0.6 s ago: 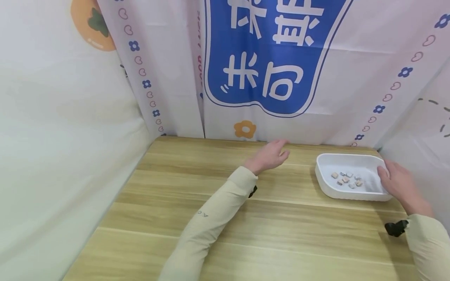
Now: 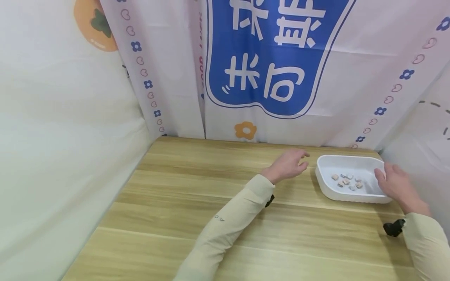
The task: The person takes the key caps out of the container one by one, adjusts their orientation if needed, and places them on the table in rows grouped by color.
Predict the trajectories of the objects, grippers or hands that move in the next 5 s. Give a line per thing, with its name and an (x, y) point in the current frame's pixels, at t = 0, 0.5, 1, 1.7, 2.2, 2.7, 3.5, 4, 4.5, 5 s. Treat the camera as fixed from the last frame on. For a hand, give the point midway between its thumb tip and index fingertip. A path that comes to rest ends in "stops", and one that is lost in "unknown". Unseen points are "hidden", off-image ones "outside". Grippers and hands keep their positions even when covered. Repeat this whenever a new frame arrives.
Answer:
left hand: (302, 159) (316, 165) (333, 171) (335, 174) (335, 175) (331, 179) (332, 183) (332, 183) (333, 182) (335, 176)

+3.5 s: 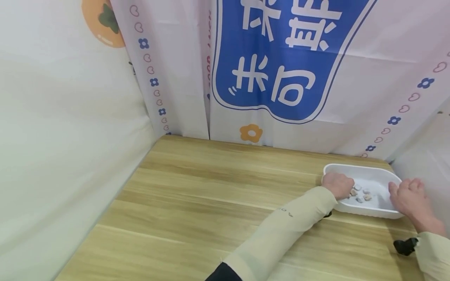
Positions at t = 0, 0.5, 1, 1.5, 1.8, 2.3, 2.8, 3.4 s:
peach keycap: hidden hidden hidden hidden hidden (342, 171) (326, 162) (308, 161)
left hand: (340, 192) (340, 192) (341, 192) (343, 185) (345, 179) (337, 171) (321, 164) (302, 161)

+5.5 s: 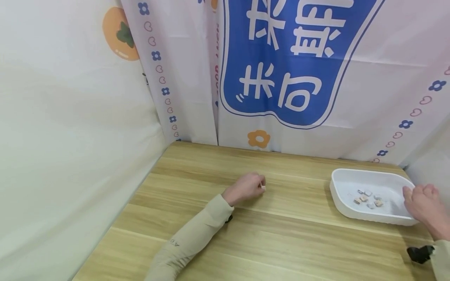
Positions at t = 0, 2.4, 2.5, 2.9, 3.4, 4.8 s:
peach keycap: (264, 187) hidden hidden (263, 213) stops
left hand: (257, 187) (273, 207) (275, 207) (297, 206) (325, 199) (361, 197)

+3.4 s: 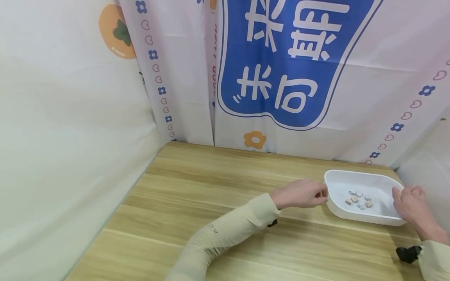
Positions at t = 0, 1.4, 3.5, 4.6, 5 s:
peach keycap: (349, 201) hidden hidden (363, 191) (361, 190)
left hand: (320, 200) (354, 198) (346, 201) (357, 193) (354, 191)

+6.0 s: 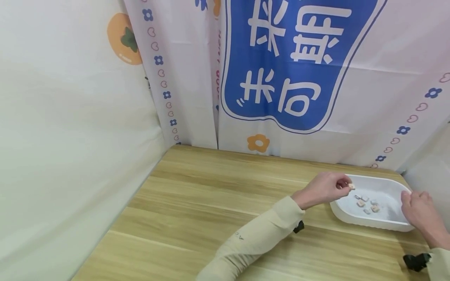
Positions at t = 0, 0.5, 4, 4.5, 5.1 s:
peach keycap: (352, 186) (334, 188) (277, 220) stops
left hand: (343, 187) (327, 189) (271, 219) (279, 211) (292, 204)

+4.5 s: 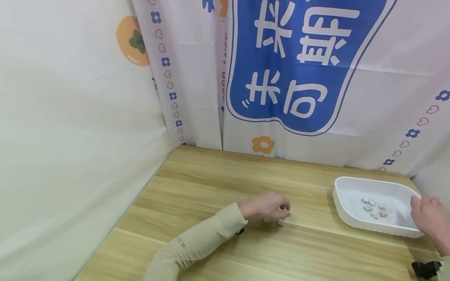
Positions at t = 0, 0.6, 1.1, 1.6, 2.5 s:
left hand: (284, 213) (297, 206) (315, 206) (331, 205) (360, 199)

